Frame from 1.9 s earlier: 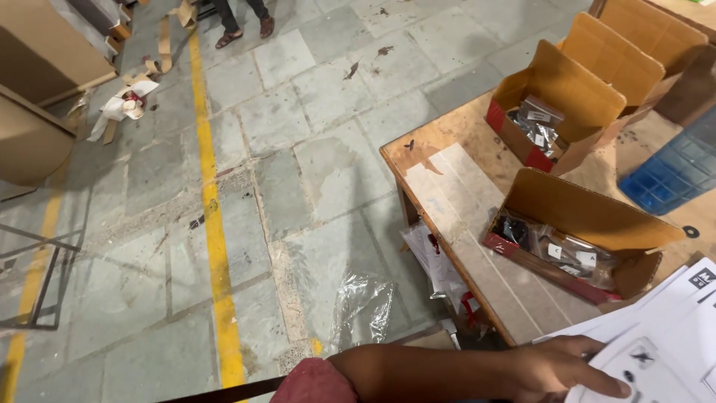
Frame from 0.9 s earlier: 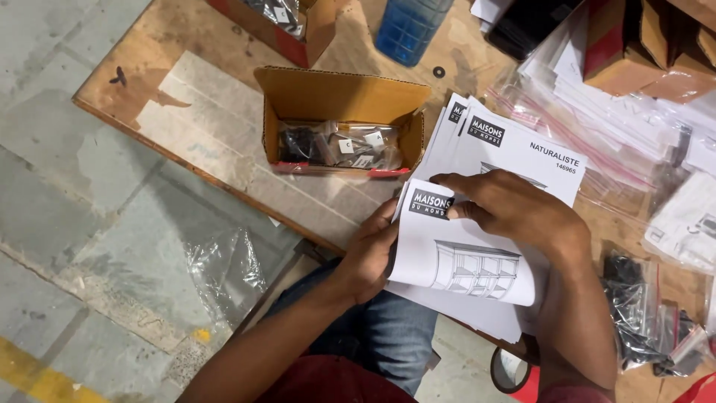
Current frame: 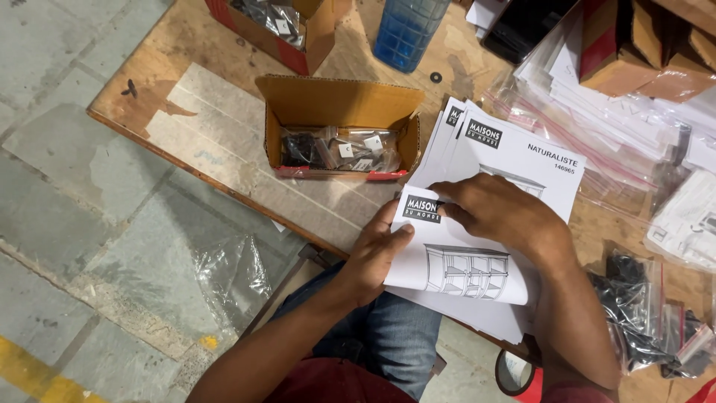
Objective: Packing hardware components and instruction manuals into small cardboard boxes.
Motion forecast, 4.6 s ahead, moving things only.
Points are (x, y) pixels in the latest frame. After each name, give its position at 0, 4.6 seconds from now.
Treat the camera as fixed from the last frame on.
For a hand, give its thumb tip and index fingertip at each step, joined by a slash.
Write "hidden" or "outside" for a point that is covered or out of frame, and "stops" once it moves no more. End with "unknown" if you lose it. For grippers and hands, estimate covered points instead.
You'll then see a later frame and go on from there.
white Maisons du Monde instruction manual: (456, 257) (279, 360)
left hand: (411, 230)/(421, 203) (228, 382)/(231, 338)
right hand: (441, 212)/(428, 191) (390, 249)/(381, 241)

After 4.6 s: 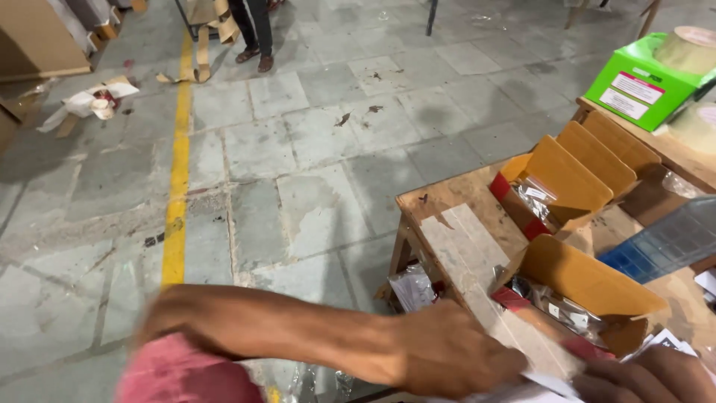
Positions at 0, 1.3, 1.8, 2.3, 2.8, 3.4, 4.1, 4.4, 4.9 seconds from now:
white Maisons du Monde instruction manual: (537, 392) (300, 308) (302, 298) (333, 303) (339, 318) (321, 304) (328, 304) (326, 305) (336, 310)
left hand: (497, 381)/(498, 360) (280, 290)/(278, 303) (279, 287)/(278, 296) (312, 297)/(308, 309) (319, 312)/(320, 309) (298, 298)/(303, 296) (306, 304)/(311, 307) (305, 302)/(312, 308) (313, 306)/(319, 312)
right hand: (622, 387)/(621, 375) (414, 243)/(405, 227) (417, 239)/(404, 224) (421, 241)/(407, 222) (418, 244)/(407, 219) (415, 240)/(399, 215) (417, 232)/(402, 220) (414, 235)/(401, 220) (417, 244)/(404, 221)

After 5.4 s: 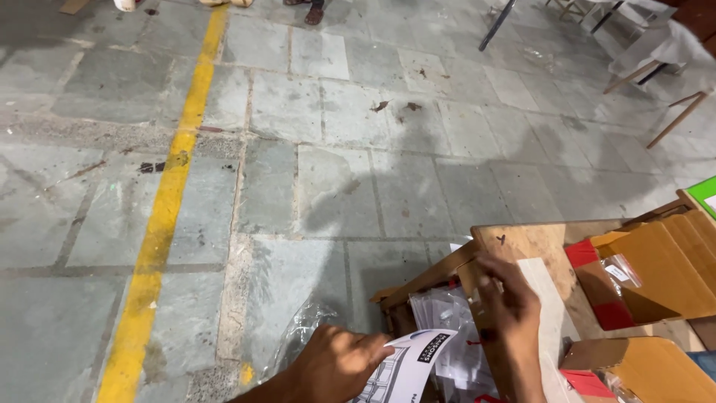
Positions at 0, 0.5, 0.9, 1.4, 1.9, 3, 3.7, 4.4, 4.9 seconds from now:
white Maisons du Monde instruction manual: (405, 369) (396, 395) (400, 394) (416, 390) outside (432, 394) (443, 357) (441, 366) (428, 386)
left hand: (388, 354)/(377, 356) (389, 363)/(386, 365) (400, 375)/(391, 368) (405, 382)/(392, 377) (400, 399)/(396, 387) (404, 385)/(410, 371) (398, 350)/(402, 368) (399, 370)/(411, 361) (402, 398)/(400, 369)
right hand: (480, 283)/(477, 264) (407, 356)/(409, 342) (413, 351)/(416, 349) (443, 341)/(446, 348) (528, 364)/(527, 371) (484, 357)/(493, 356) (472, 358)/(477, 331) (472, 377)/(473, 354) (469, 383)/(470, 367)

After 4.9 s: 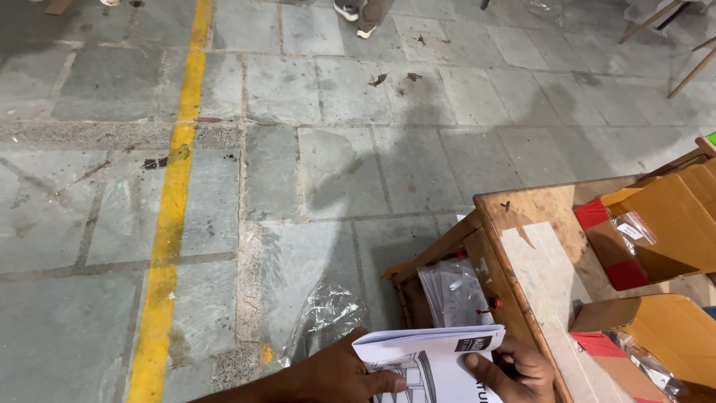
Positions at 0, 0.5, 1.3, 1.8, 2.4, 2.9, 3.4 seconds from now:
white Maisons du Monde instruction manual: (431, 365) (449, 362) (444, 371) (437, 343) (419, 329) (406, 359) (415, 365)
left hand: (402, 380)/(401, 351) (407, 363)/(421, 359) (382, 348)/(424, 345) (373, 332)/(412, 323) (372, 324)/(402, 314) (388, 355)/(412, 363) (405, 360)/(407, 380)
right hand: (472, 359)/(473, 343) (476, 353)/(472, 334) (476, 350)/(462, 339) (497, 314)/(488, 288) (422, 352)/(428, 333) (417, 339)/(429, 332) (445, 336)/(443, 332)

